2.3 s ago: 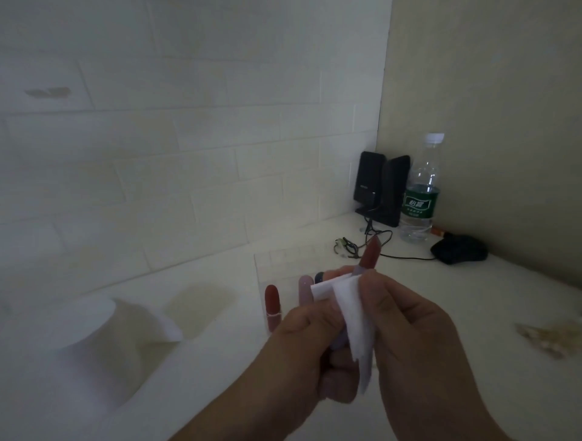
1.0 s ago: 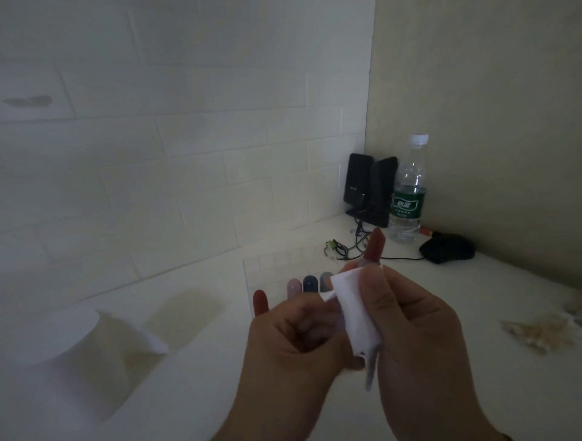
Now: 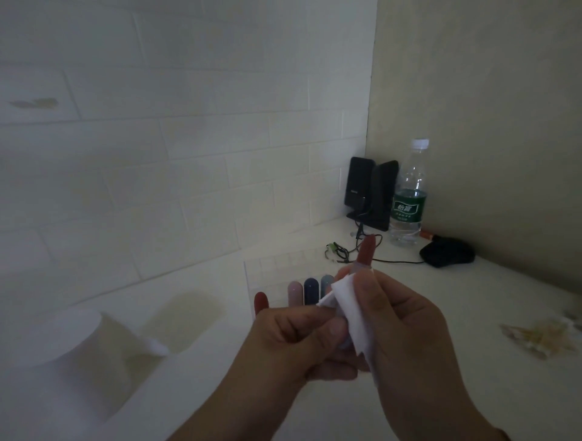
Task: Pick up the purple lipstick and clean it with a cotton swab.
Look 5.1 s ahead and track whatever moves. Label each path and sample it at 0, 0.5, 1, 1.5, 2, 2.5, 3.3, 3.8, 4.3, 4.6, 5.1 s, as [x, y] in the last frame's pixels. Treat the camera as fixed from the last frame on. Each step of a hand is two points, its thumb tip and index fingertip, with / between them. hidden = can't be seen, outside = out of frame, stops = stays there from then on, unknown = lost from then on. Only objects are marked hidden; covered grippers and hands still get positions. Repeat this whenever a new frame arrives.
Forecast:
purple lipstick with red tip: [361, 267] [352, 293] [350, 293] [347, 295] [342, 294] [340, 291] [331, 291] [288, 261] [304, 270] [324, 282] [326, 284]
white tissue: [352, 314] [355, 302] [356, 301] [355, 308] [353, 314] [351, 316] [338, 330] [431, 364] [418, 358] stops
left hand: [360, 336]/[367, 329] [356, 338]/[358, 313] [357, 334]/[354, 314] [347, 332]/[341, 311] [339, 334]/[315, 316] [345, 340]/[297, 311] [332, 325]/[311, 313] [302, 296]/[293, 274] [310, 305]/[309, 286] [326, 319]/[324, 295] [326, 321]/[323, 298]
right hand: [359, 282]/[326, 290] [363, 273]/[334, 294] [362, 279]/[343, 297] [359, 273]/[333, 284] [355, 276]/[337, 285] [351, 281]/[337, 304] [341, 293]/[321, 280] [383, 328]/[386, 325] [461, 284]/[455, 274] [539, 328]/[514, 325] [566, 317]/[522, 308]

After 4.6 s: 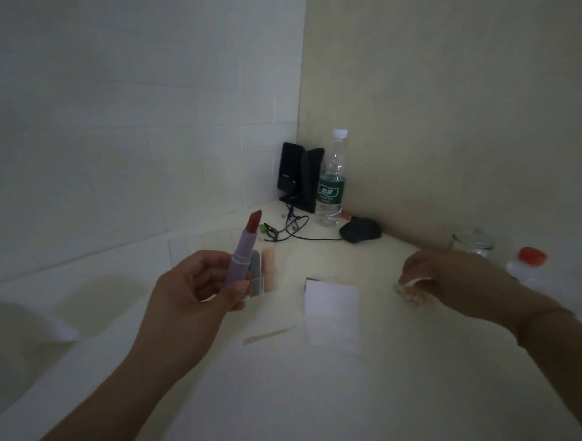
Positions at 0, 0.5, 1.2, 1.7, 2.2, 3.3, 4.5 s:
purple lipstick with red tip: [243, 253] [246, 255] [245, 253] [221, 241] [224, 238] [247, 253] [238, 251]
wooden cotton swab: hidden hidden [433, 275] [358, 239] [273, 241] [267, 248] [265, 251]
left hand: [245, 286]/[243, 264] [245, 288]/[243, 267] [244, 285]/[243, 267] [226, 270]/[245, 255] [225, 253]/[242, 257] [238, 263]/[262, 265] [261, 301]/[253, 273]
right hand: [415, 283]/[399, 282] [435, 274]/[408, 270] [435, 262]/[424, 270] [368, 240]/[361, 249] [285, 238]/[269, 236] [279, 253]/[269, 260] [265, 265]/[261, 258]

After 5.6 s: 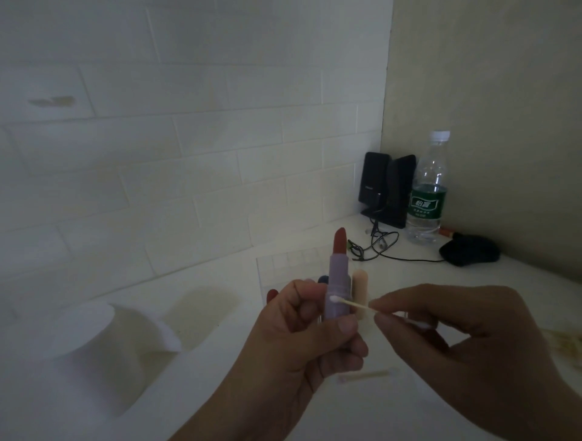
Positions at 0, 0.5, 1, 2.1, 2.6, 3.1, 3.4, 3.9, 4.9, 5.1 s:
purple lipstick with red tip: [338, 284] [334, 283] [340, 286] [332, 284] [330, 285] [328, 290] [327, 293] [321, 288] [295, 279] [306, 284]
purple lipstick cap: hidden hidden hidden hidden hidden hidden hidden hidden [373, 298] [352, 321]
wooden cotton swab: [373, 310] [381, 306] [375, 288] [380, 296] [378, 305] [382, 308] [384, 294] [468, 243] [456, 267] [437, 300]
left hand: [383, 350]/[356, 306] [378, 344]/[352, 307] [377, 355]/[341, 306] [330, 293]/[367, 294] [338, 293]/[359, 302] [321, 290]/[370, 310] [329, 292]/[371, 316] [310, 277]/[352, 310] [348, 305]/[348, 301] [356, 318]/[374, 307]
right hand: [384, 316]/[373, 318] [376, 318]/[372, 315] [319, 300]/[310, 287] [381, 306]/[369, 300] [379, 313]/[367, 306] [380, 314]/[368, 308] [384, 311]/[371, 302] [453, 234]/[454, 268] [377, 311]/[380, 283] [371, 354]/[383, 315]

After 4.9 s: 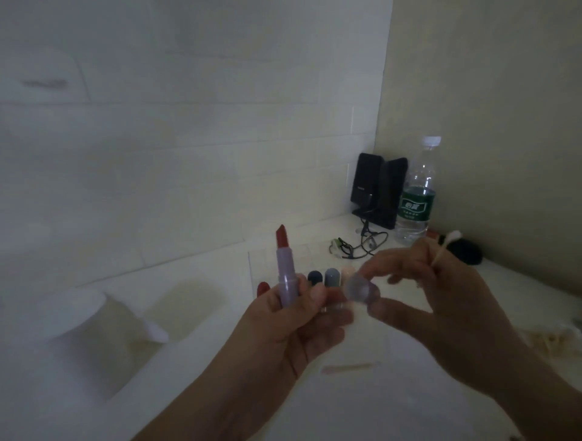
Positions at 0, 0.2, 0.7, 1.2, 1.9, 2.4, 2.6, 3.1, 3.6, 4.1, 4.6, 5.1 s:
purple lipstick with red tip: [286, 270] [298, 274] [263, 263] [255, 269] [257, 266] [258, 267] [257, 266] [259, 266] [262, 268] [276, 274] [275, 276] [267, 268]
purple lipstick cap: [361, 290] [340, 309] [320, 280] [311, 284] [317, 293] [314, 295] [314, 295] [313, 295] [316, 295] [329, 306] [330, 308] [325, 305]
wooden cotton swab: [436, 256] [432, 273] [435, 280] [371, 295] [364, 305] [366, 305] [365, 304] [430, 275] [342, 368] [350, 367] stops
left hand: [336, 296]/[337, 293] [344, 306]/[361, 298] [321, 293]/[298, 282] [298, 268]/[299, 273] [320, 269]/[300, 277] [311, 279]/[304, 288] [311, 279]/[307, 289] [307, 278]/[308, 285] [307, 277]/[316, 298] [335, 294]/[324, 297] [332, 307]/[328, 295] [322, 292]/[314, 300]
right hand: [364, 302]/[368, 277] [356, 340]/[369, 304] [411, 265]/[416, 307] [371, 290]/[368, 296] [358, 297]/[352, 303] [362, 294]/[361, 303] [358, 296]/[360, 305] [418, 268]/[431, 277] [335, 355]/[340, 351] [563, 332]/[553, 335] [541, 335]/[536, 333] [382, 285]/[388, 286]

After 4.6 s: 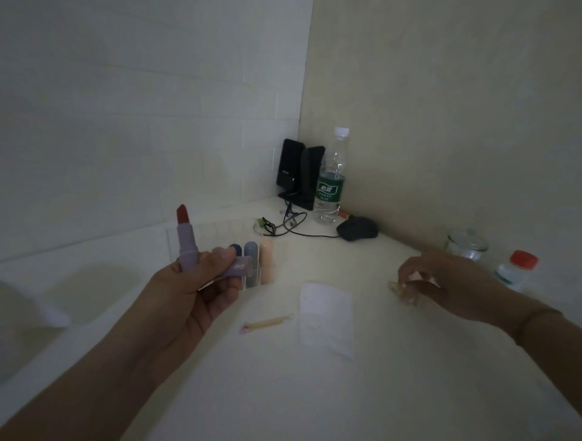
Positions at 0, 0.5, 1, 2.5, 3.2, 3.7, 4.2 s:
purple lipstick cap: [238, 266] [237, 266] [234, 270] [232, 263] [229, 279] stops
wooden cotton swab: hidden [298, 245] [274, 267] [274, 268] [272, 283] [255, 293] [274, 285]
left hand: [236, 261]/[240, 259] [233, 256]/[227, 263] [237, 256]/[222, 270] [229, 250]/[243, 258] [233, 251]/[233, 266] [229, 251]/[227, 254] [231, 254]/[230, 269]
right hand: [406, 284]/[401, 282] [285, 247]/[289, 246] [269, 267]/[264, 249] [276, 256]/[266, 253] [257, 280]/[259, 281] [250, 298]/[252, 302] [252, 286]/[253, 293]

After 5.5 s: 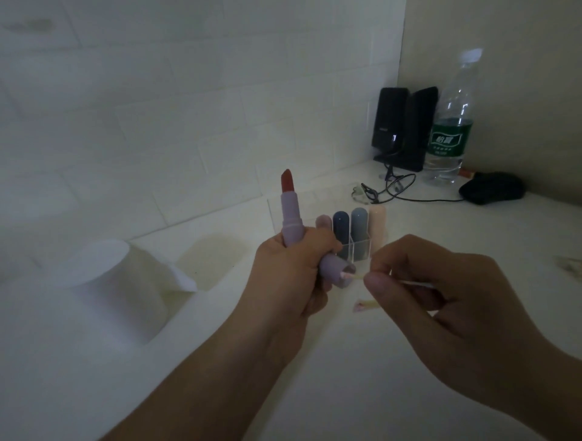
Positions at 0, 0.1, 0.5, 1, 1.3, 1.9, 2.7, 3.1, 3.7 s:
purple lipstick with red tip: [291, 211] [288, 210] [287, 210] [303, 216] [307, 206] [288, 203] [295, 199] stops
purple lipstick cap: [336, 270] [336, 269] [336, 269] [349, 270] [368, 245] [344, 245] [354, 254] [352, 257] [335, 230]
wooden cotton swab: [387, 280] [390, 283] [393, 277] [435, 257] [481, 222] [415, 254] [406, 260] [407, 262] [402, 248]
left hand: [336, 239]/[328, 253] [334, 236]/[327, 253] [332, 234]/[327, 253] [346, 231]/[347, 257] [365, 221]/[366, 239] [350, 212]/[354, 240] [363, 218]/[352, 254] [353, 216]/[350, 256] [331, 202]/[342, 236]
right hand: [364, 275]/[376, 288] [368, 275]/[378, 288] [368, 281]/[372, 289] [334, 309]/[389, 260] [356, 260]/[402, 230] [400, 251]/[391, 263] [371, 267]/[370, 275] [382, 265]/[373, 282] [386, 242]/[373, 257]

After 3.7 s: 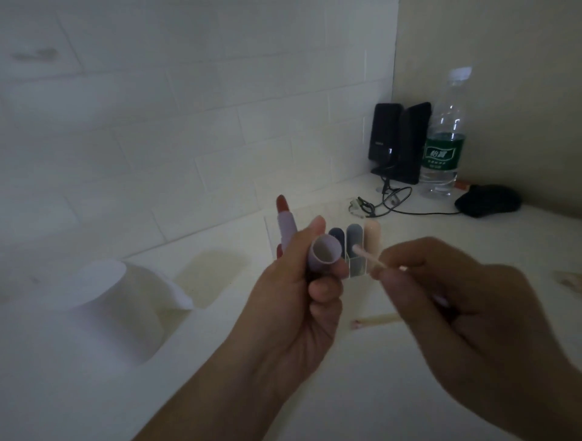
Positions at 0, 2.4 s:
purple lipstick cap: [325, 252] [359, 277]
wooden cotton swab: [391, 270] [406, 277]
left hand: [321, 224]/[332, 259] [356, 240]/[332, 272]
right hand: [375, 265]/[363, 279] [395, 268]/[387, 289]

